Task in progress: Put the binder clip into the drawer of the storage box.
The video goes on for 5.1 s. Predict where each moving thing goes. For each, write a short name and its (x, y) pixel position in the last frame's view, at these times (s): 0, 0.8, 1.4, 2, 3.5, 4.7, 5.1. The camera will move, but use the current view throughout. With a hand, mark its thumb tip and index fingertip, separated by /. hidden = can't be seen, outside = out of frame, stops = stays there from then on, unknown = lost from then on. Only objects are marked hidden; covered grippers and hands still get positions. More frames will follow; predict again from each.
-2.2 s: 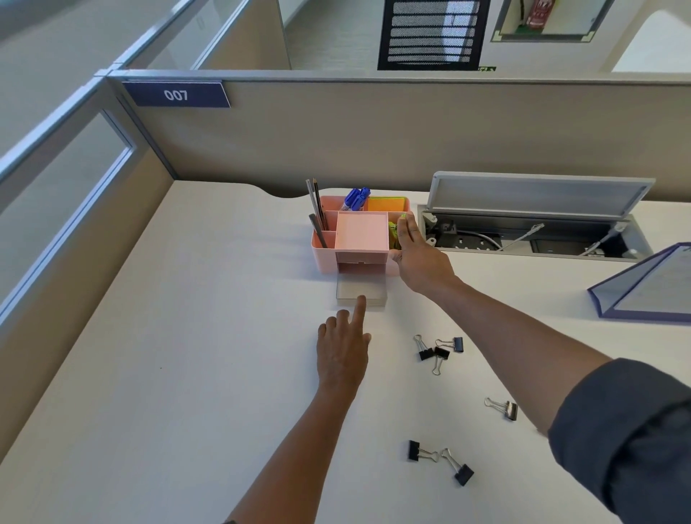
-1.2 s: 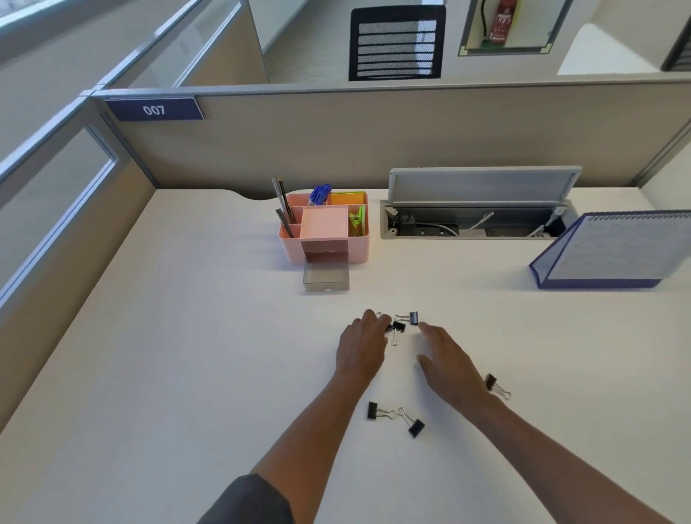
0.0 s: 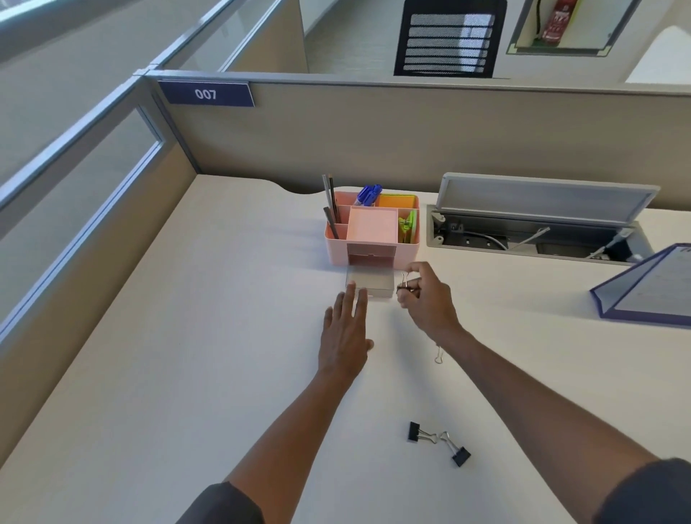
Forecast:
black binder clip: (409, 287) (379, 283) (383, 279) stops
dark blue binder clip: (458, 336) (458, 336) (458, 336) (458, 334) (419, 305) (379, 285) (379, 285)
left hand: (372, 342)/(361, 289) (371, 339)/(362, 283) (378, 347)/(378, 294) (445, 367)/(439, 336) (404, 305)/(407, 303) (383, 324)/(380, 294) (437, 352)/(433, 327)
right hand: (402, 290)/(405, 272) (382, 279)/(378, 278) (461, 316)/(449, 304) (468, 356)/(462, 331) (423, 305)/(420, 300) (420, 281)/(411, 273) (470, 343)/(460, 328)

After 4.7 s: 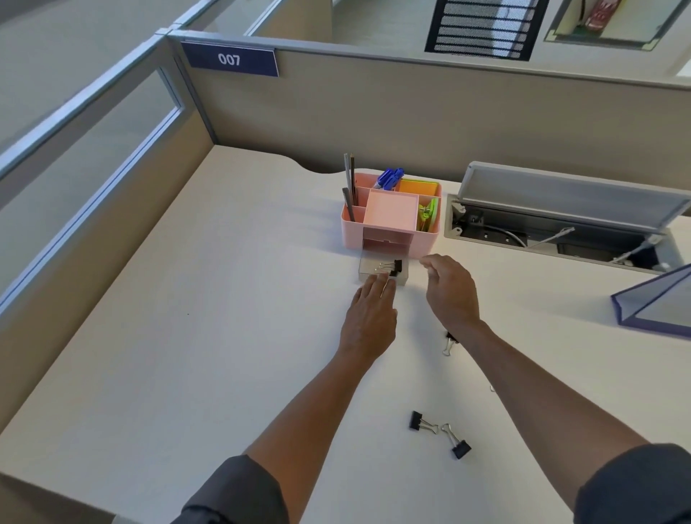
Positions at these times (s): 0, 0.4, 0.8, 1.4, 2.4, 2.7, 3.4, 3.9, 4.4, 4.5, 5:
black binder clip: (450, 340) (450, 340) (458, 337) hidden (406, 277) (392, 257) (375, 261) stops
left hand: (394, 312)/(393, 281) (447, 344)/(445, 319) (455, 340)/(450, 328) (445, 341)/(447, 333) (386, 291)/(387, 270) (377, 314)/(380, 272) (373, 312)/(380, 269) (409, 356)/(410, 320) (414, 441)/(416, 401) (413, 441)/(417, 402) (413, 427)/(418, 416)
right hand: (437, 271)/(428, 262) (482, 339)/(473, 322) (483, 364)/(476, 342) (477, 363)/(477, 339) (418, 288)/(415, 282) (407, 263)/(402, 260) (406, 256)/(401, 253) (457, 333)/(450, 322) (465, 440)/(460, 420) (463, 447)/(459, 425) (457, 445)/(457, 419)

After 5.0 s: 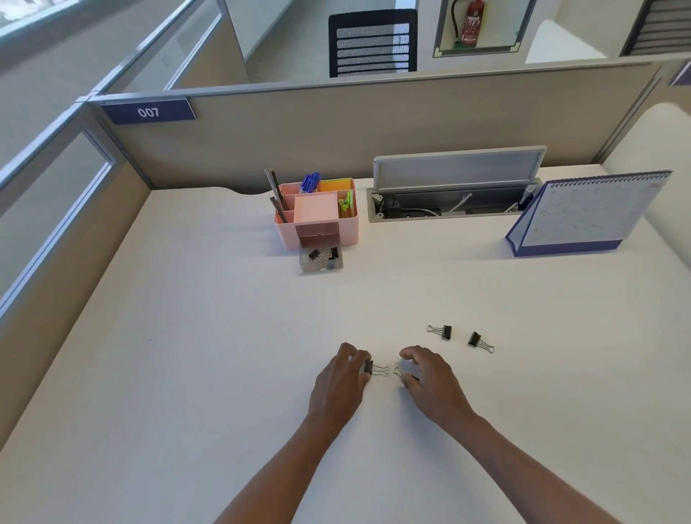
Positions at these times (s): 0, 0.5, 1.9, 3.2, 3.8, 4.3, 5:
black binder clip: (371, 367) (364, 334) (327, 254) hidden hidden hidden hidden
black binder clip: (401, 375) (401, 375) (401, 375) (410, 382) (409, 383) (389, 354) (343, 248)
left hand: (366, 373)/(368, 362) (358, 341)/(358, 327) (339, 329)/(322, 261) (398, 387)/(404, 368) (390, 379)/(396, 377) (371, 352)/(373, 339) (336, 324)/(312, 258)
right hand: (404, 377)/(400, 357) (384, 334)/(378, 332) (329, 247)/(327, 251) (436, 389)/(421, 373) (420, 392)/(406, 376) (390, 361)/(387, 356) (338, 250)/(340, 246)

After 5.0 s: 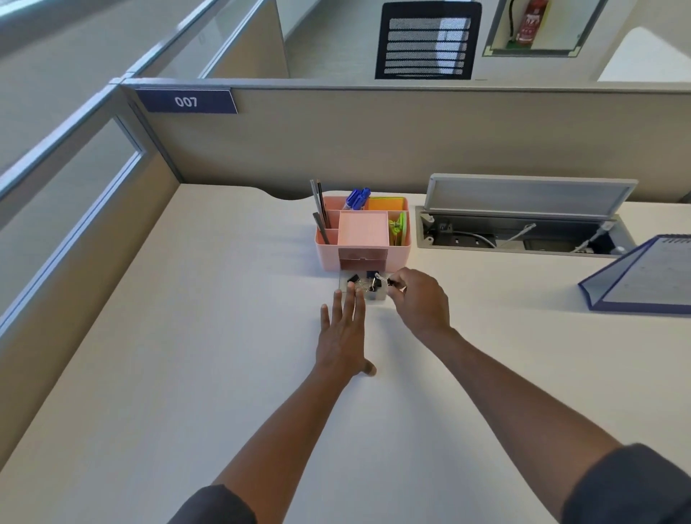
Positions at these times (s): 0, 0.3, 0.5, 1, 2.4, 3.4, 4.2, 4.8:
black binder clip: (393, 283) (372, 275) (368, 274) hidden hidden hidden hidden hidden
black binder clip: hidden hidden hidden hidden (556, 421) (511, 418) (397, 303) (368, 274)
left hand: (376, 369)/(356, 291) (375, 369)/(353, 290) (376, 368)/(354, 290) (375, 367)/(357, 295) (547, 433)/(556, 407) (479, 418)/(491, 420) (372, 376)/(366, 306) (368, 373)/(363, 297)
right hand: (388, 286)/(391, 280) (373, 278)/(375, 275) (371, 280)/(373, 276) (415, 277)/(408, 274) (584, 448)/(569, 428) (517, 422)/(518, 426) (408, 305)/(409, 306) (375, 275)/(379, 278)

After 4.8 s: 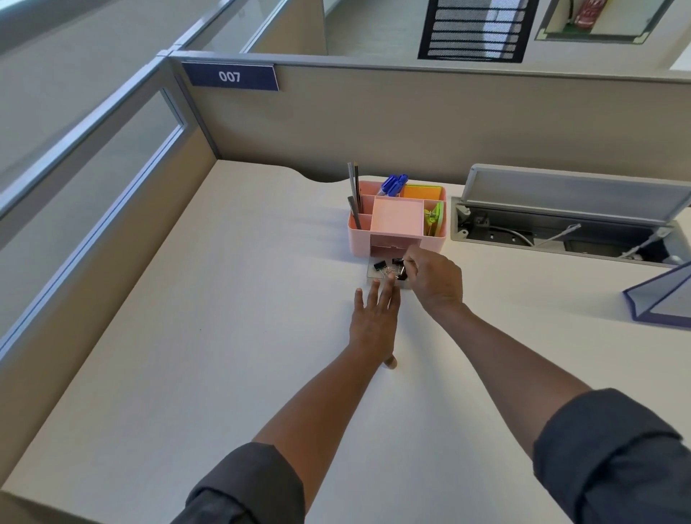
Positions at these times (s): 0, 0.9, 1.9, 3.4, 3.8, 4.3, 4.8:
black binder clip: (522, 395) (522, 395) (522, 395) (456, 329) (422, 269) (404, 262) (400, 263)
left hand: (391, 362)/(392, 285) (393, 360)/(406, 307) (513, 400)/(520, 399) (436, 335)/(439, 315) (384, 322)/(386, 273) (383, 319)/(384, 269) (387, 320)/(384, 268)
right hand: (406, 265)/(411, 267) (491, 334)/(482, 312) (595, 431)/(573, 410) (461, 336)/(460, 332) (420, 273)/(424, 268) (405, 263)/(409, 258) (401, 264)/(405, 261)

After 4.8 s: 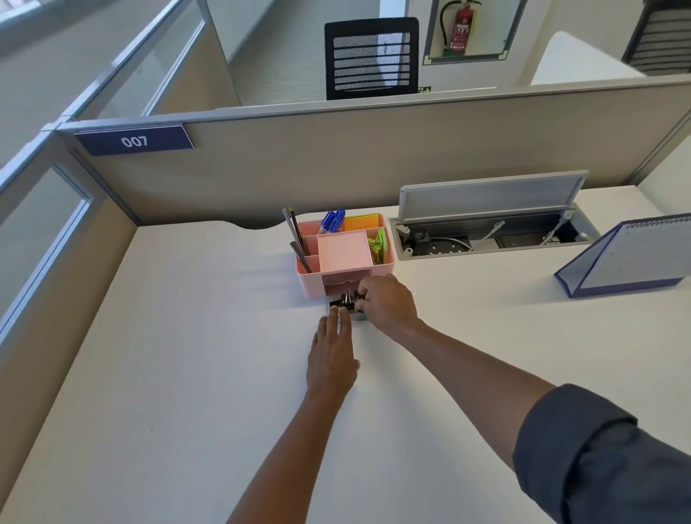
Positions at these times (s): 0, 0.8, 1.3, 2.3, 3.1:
small translucent drawer: (348, 306) (351, 308) (349, 291) (349, 285) (353, 286)
left hand: (358, 359)/(343, 306) (378, 349)/(360, 322) (378, 338)/(360, 304) (373, 349)/(366, 299) (385, 343)/(383, 303)
right hand: (359, 298)/(362, 295) (387, 281)/(366, 254) (389, 285)/(365, 254) (384, 288)/(364, 256) (383, 288)/(375, 252)

